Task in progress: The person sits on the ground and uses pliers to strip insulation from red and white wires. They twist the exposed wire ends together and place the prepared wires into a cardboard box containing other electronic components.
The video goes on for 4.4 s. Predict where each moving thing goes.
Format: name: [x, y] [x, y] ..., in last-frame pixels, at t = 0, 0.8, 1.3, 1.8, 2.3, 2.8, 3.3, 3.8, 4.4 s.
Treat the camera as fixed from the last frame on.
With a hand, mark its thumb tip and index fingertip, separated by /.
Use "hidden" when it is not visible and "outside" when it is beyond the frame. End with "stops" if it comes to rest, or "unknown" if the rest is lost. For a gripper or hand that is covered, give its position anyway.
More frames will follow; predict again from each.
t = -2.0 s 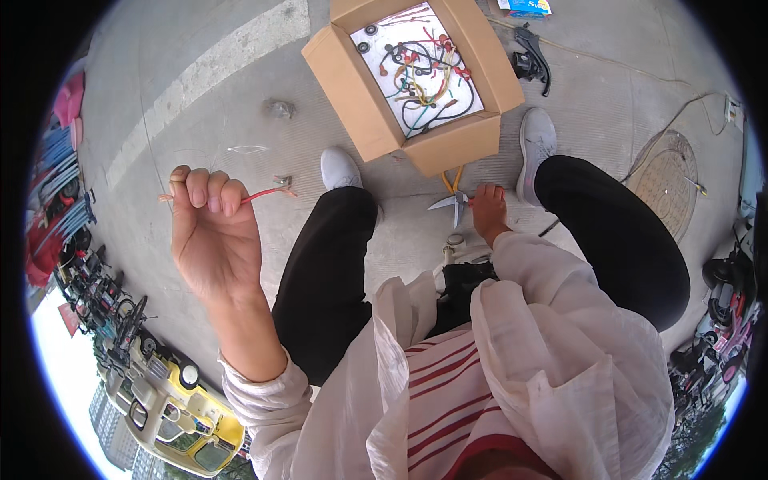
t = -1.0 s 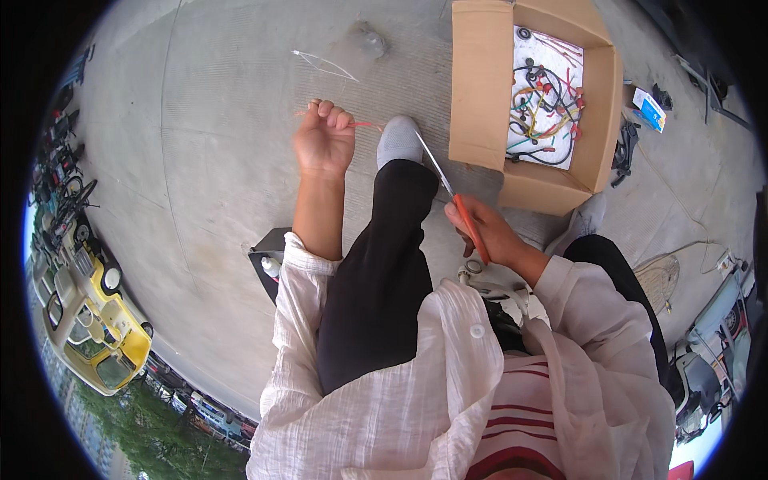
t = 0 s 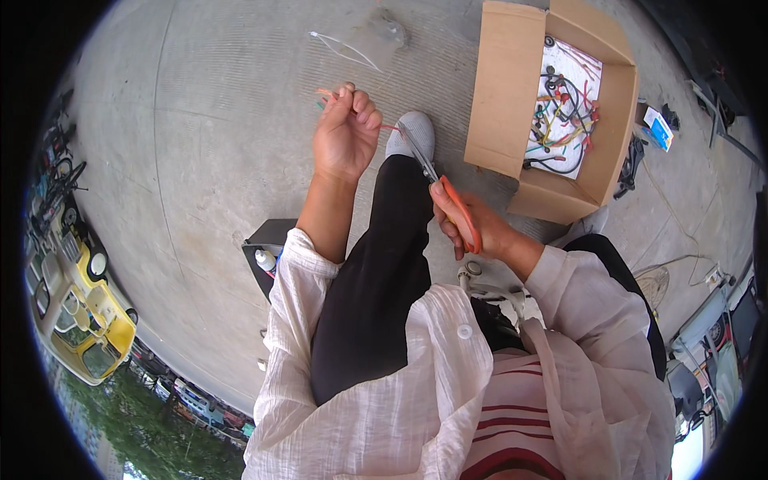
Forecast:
orange-handled scissors: [439, 184] [470, 192] [480, 215] stops
short red wire bunch with stripped ends: [360, 113] [381, 114] [355, 125] [343, 130] [364, 129] [584, 333] [625, 418] [653, 387] [647, 374]
left hand: [344, 89]/[351, 91] [386, 88]/[387, 96] [339, 98]/[344, 104] [327, 104]/[334, 109] [359, 96]/[365, 102] [642, 325]/[633, 315] [652, 403]/[645, 399] [672, 381]/[665, 373] [665, 371]/[664, 360]
right hand: [438, 181]/[444, 222] [459, 201]/[475, 210] [443, 159]/[443, 150] [438, 140]/[443, 137] [423, 149]/[427, 149] [641, 351]/[671, 345] [644, 415]/[664, 422] [669, 407]/[690, 406] [673, 396]/[682, 393]

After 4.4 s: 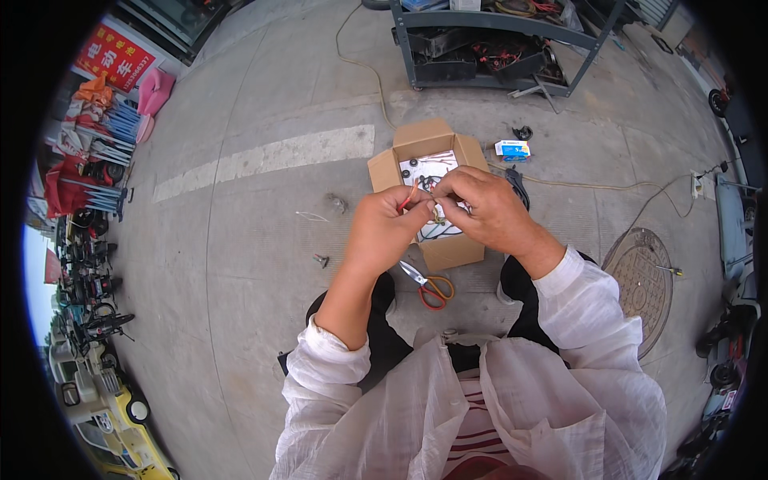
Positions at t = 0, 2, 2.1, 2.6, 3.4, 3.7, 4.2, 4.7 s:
short red wire bunch with stripped ends: [400, 211] [403, 217] [404, 218] [400, 222] [401, 213] [401, 215] [427, 218] [427, 216]
left hand: [430, 206]/[432, 206] [428, 213]/[427, 216] [429, 212]/[427, 209] [429, 215]/[431, 222] [415, 183]/[425, 184] [403, 176]/[413, 183] [450, 218]/[452, 229] [455, 210]/[454, 223]
right hand: [445, 203]/[450, 196] [439, 211]/[441, 203] [436, 209]/[441, 204] [436, 214]/[438, 210] [426, 204]/[420, 212] [434, 234]/[433, 227] [436, 198]/[434, 196] [437, 193]/[433, 195]

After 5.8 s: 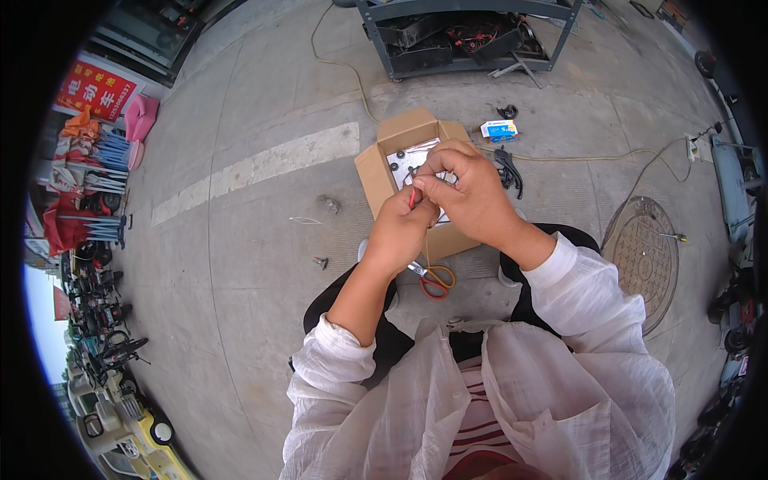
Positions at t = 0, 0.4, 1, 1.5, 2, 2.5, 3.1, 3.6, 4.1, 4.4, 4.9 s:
short red wire bunch with stripped ends: [412, 203] [411, 203] [409, 203] [407, 204] [413, 206] [404, 209] [390, 204] [393, 198] [401, 191] [401, 191] [412, 190]
left hand: [432, 202]/[440, 205] [433, 195]/[441, 204] [432, 192]/[440, 192] [430, 196]/[438, 196] [439, 197]/[445, 206] [423, 199]/[429, 207] [406, 181]/[411, 189] [414, 186]/[419, 193] [414, 188]/[413, 192] [414, 189]/[411, 192] [424, 192]/[421, 196]
right hand: [422, 186]/[428, 176] [424, 182]/[425, 181] [429, 191]/[409, 167] [427, 196]/[420, 181] [426, 182]/[430, 175] [507, 89]/[514, 87] [423, 185]/[425, 176] [423, 177]/[412, 156] [423, 182]/[404, 159] [422, 179]/[417, 168] [421, 170]/[423, 164]

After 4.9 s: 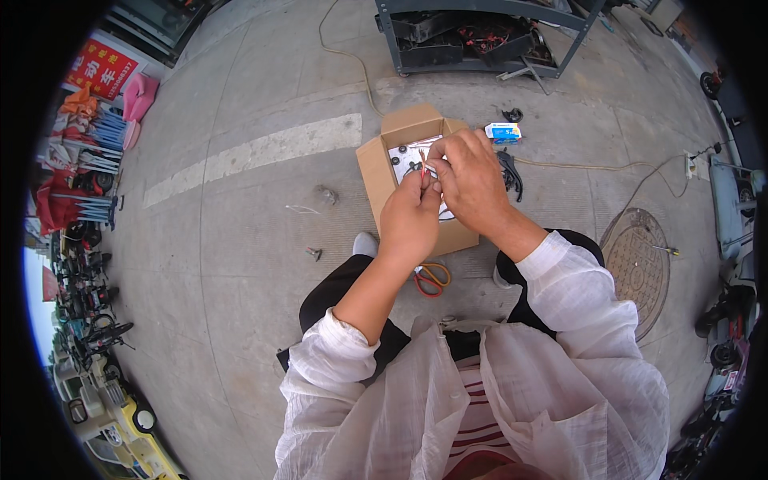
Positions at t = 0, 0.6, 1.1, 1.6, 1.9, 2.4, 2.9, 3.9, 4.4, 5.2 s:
short red wire bunch with stripped ends: [422, 184] [437, 198] [396, 188] [401, 188] [408, 182] [416, 185] [413, 189] [413, 193] [420, 199] [414, 196]
left hand: [436, 187]/[431, 190] [446, 200]/[446, 207] [409, 167]/[418, 170] [419, 173]/[426, 180] [422, 179]/[423, 185] [426, 188]/[422, 190] [435, 184]/[446, 178] [433, 189]/[443, 187] [439, 198]/[446, 196] [432, 193]/[429, 203]
right hand: [436, 163]/[439, 158] [476, 110]/[481, 107] [433, 176]/[436, 167] [437, 173]/[436, 162] [433, 172]/[419, 147] [441, 168]/[434, 160] [428, 172]/[430, 163] [432, 180]/[433, 172] [429, 173]/[433, 163] [437, 170]/[437, 161]

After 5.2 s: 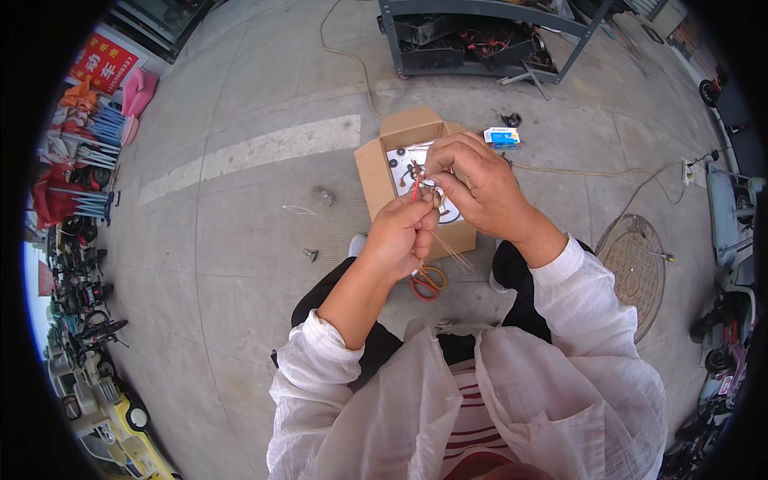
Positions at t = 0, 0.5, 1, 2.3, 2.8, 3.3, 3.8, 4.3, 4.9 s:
short red wire bunch with stripped ends: [414, 199] [437, 277] [440, 261] [370, 183] [378, 177] [371, 180] [366, 174] [349, 173] [403, 180]
left hand: [432, 197]/[429, 207] [444, 283]/[440, 268] [448, 270]/[444, 271] [357, 152]/[363, 154] [379, 153]/[385, 154] [359, 148]/[367, 150] [351, 147]/[361, 144] [332, 144]/[341, 143] [419, 167]/[428, 176]
right hand: [439, 174]/[438, 165] [455, 266]/[454, 260] [457, 240]/[455, 238] [430, 198]/[429, 205] [418, 214]/[424, 212] [418, 208]/[420, 204] [422, 192]/[414, 197] [433, 190]/[430, 192] [454, 179]/[452, 172]

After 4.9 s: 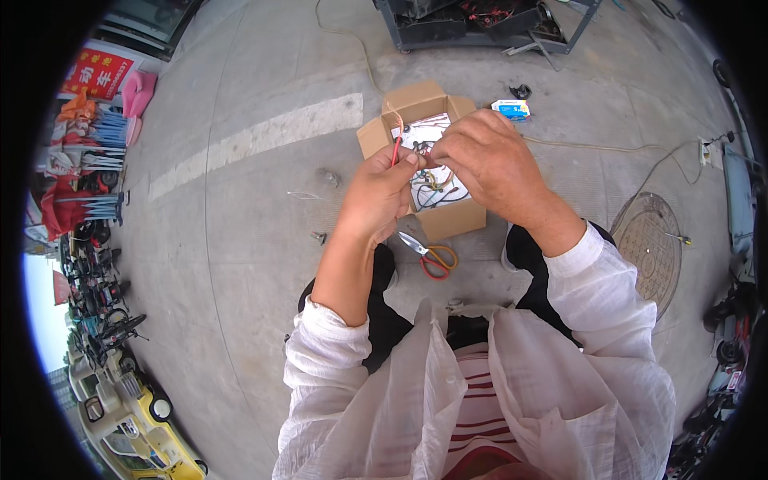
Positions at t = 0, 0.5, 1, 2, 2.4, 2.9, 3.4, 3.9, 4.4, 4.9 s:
short red wire bunch with stripped ends: [396, 166] [405, 166] [342, 156] [365, 159] [328, 157] [291, 156] [398, 166] [338, 157] [333, 158] [262, 165]
left hand: [413, 151]/[423, 159] [424, 154]/[429, 165] [324, 129]/[328, 125] [351, 133]/[363, 133] [304, 135]/[310, 134] [306, 134]/[318, 138] [414, 153]/[421, 162] [319, 131]/[327, 130] [313, 131]/[320, 129] [275, 136]/[287, 135]
right hand: [450, 163]/[448, 155] [445, 156]/[445, 147] [409, 196]/[403, 186] [411, 188]/[420, 184] [430, 172]/[432, 167] [468, 131]/[469, 121] [431, 163]/[429, 148] [425, 173]/[418, 170] [417, 185]/[410, 182] [457, 146]/[458, 143]

